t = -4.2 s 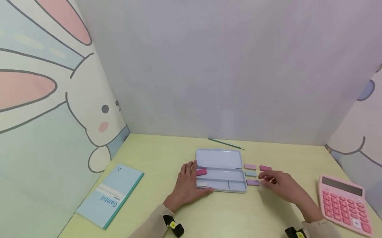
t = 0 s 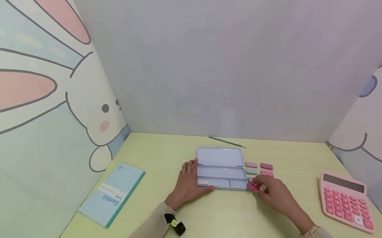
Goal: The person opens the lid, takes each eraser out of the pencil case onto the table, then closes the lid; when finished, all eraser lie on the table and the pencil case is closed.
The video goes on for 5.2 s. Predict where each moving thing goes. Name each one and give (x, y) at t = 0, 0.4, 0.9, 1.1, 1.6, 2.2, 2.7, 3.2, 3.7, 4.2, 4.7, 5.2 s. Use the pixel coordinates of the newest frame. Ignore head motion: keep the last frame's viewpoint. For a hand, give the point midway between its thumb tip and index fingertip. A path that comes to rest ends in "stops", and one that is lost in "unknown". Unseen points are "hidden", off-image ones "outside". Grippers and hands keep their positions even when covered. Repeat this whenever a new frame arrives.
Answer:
right hand: (255, 192) (257, 194) (257, 194) (257, 193) (246, 182) (217, 180) (207, 184) stops

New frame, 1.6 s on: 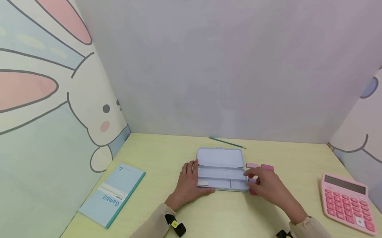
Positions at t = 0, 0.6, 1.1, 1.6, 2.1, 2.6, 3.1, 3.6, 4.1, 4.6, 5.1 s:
white eraser: (204, 183) (204, 183) (204, 183) (203, 183) (203, 183) (202, 183) (202, 183) (202, 183) (212, 176) (239, 178) (261, 185)
right hand: (247, 183) (218, 181) (207, 185) (206, 186) (207, 187) (208, 186) (206, 187) (206, 187) (216, 179) (243, 183) (266, 189)

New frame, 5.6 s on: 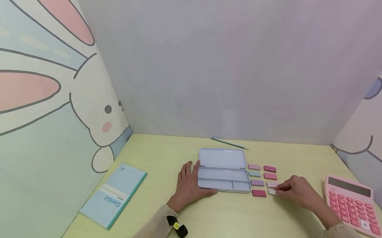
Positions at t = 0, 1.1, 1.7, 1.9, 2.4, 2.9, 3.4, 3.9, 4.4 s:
right hand: (279, 194) (278, 175) (264, 156) (257, 155) (247, 154) (244, 154) (250, 150) (250, 161) (243, 172)

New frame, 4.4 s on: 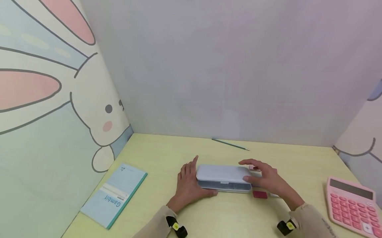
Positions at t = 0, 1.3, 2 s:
left hand: (207, 176) (209, 172) (199, 170)

